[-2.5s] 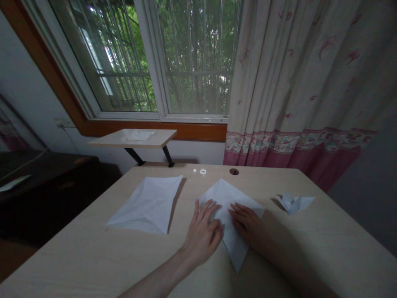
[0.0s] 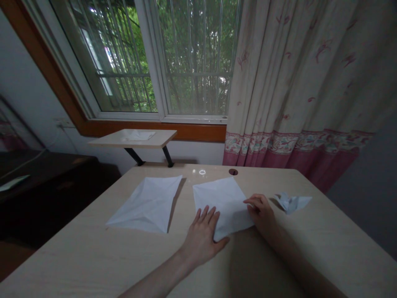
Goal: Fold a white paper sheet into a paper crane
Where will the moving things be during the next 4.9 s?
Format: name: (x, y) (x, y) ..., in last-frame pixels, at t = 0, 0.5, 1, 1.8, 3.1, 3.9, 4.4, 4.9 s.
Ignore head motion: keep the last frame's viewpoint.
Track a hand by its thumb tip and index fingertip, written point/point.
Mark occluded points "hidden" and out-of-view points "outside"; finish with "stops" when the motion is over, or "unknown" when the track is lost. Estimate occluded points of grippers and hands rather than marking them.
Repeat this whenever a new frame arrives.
left hand: (226, 241)/(220, 214) (224, 231)/(221, 216) (217, 221)/(221, 218) (217, 219)/(217, 223) (217, 221)/(218, 223) (217, 225)/(219, 211) (219, 229)/(220, 224) (225, 236)/(222, 230)
right hand: (250, 206)/(245, 204) (256, 203)/(247, 200) (250, 206)/(246, 205) (251, 199)/(249, 204) (250, 202)/(248, 197) (235, 222)/(225, 221) (236, 220)/(226, 216) (235, 221)/(226, 214)

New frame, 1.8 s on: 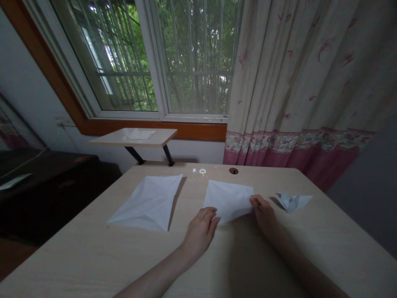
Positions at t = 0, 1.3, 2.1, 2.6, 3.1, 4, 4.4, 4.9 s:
white paper sheet: (228, 201) (228, 203) (227, 202) (221, 206) (218, 208) stops
left hand: (217, 218)/(218, 221) (217, 220)/(218, 221) (217, 223)/(219, 210) (219, 228)/(220, 222) (225, 234)/(223, 228) (225, 238)/(227, 224) (225, 236)/(231, 223) (225, 234)/(229, 220)
right hand: (252, 198)/(249, 203) (250, 200)/(248, 196) (235, 220)/(226, 219) (236, 219)/(226, 215) (235, 219)/(227, 213) (241, 215)/(229, 204) (240, 213)/(232, 201) (244, 210)/(236, 203)

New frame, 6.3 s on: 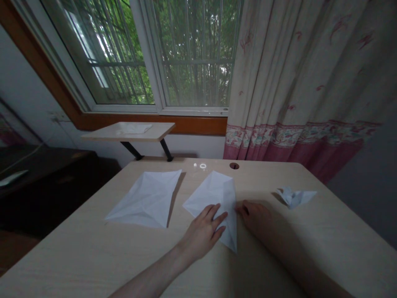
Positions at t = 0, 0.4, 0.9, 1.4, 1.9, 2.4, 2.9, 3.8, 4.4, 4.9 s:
right hand: (241, 208)/(243, 212) (242, 209)/(243, 213) (241, 212)/(243, 217) (238, 225)/(242, 227) (241, 207)/(243, 214) (240, 208)/(243, 214) (239, 213)/(244, 218) unknown

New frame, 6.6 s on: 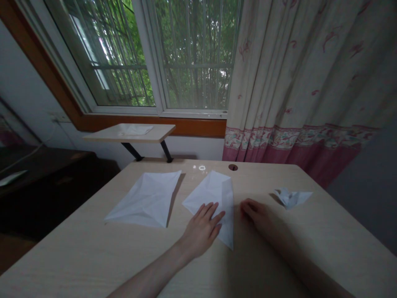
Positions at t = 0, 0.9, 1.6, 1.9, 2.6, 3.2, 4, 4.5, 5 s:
left hand: (220, 226)/(225, 213) (223, 230)/(231, 228) (230, 259)/(233, 225) (229, 250)/(231, 225) (219, 217)/(222, 218) (209, 203)/(211, 205) (219, 221)/(228, 210) (221, 221)/(227, 214) (219, 219)/(224, 215)
right hand: (242, 203)/(244, 216) (241, 209)/(228, 200) (246, 206)/(238, 206) (245, 205)/(238, 206) (238, 208)/(234, 211) (238, 206)/(237, 213) (239, 208)/(234, 212) (240, 212)/(230, 206) (239, 215)/(229, 209)

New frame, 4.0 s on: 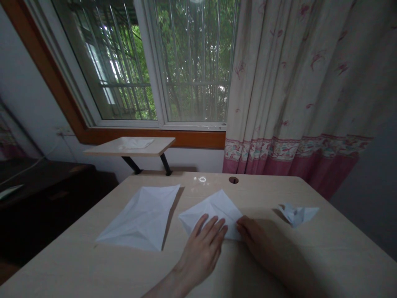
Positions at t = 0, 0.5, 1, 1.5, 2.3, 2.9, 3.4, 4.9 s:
white paper sheet: (214, 216) (214, 217) (215, 216) (224, 219) (232, 227) (234, 229) (235, 229) (238, 230)
left hand: (220, 243)/(230, 230) (222, 242)/(229, 234) (220, 240)/(226, 235) (210, 240)/(220, 233) (215, 236)/(220, 235) (219, 242)/(225, 243) (222, 250)/(229, 244) (216, 237)/(216, 239)
right hand: (242, 227)/(237, 231) (243, 231)/(232, 224) (242, 235)/(231, 227) (239, 237)/(233, 240) (234, 252)/(229, 247) (238, 242)/(233, 244) unknown

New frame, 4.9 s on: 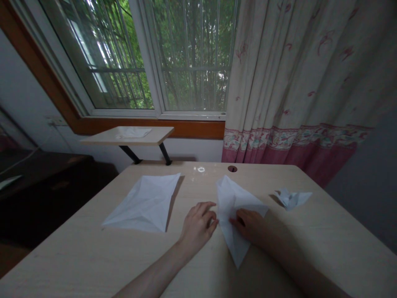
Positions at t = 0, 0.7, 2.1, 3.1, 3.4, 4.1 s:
left hand: (215, 220)/(216, 221) (216, 220)/(215, 221) (223, 241)/(219, 211) (230, 259)/(220, 202) (232, 267)/(221, 205) (221, 226)/(216, 203)

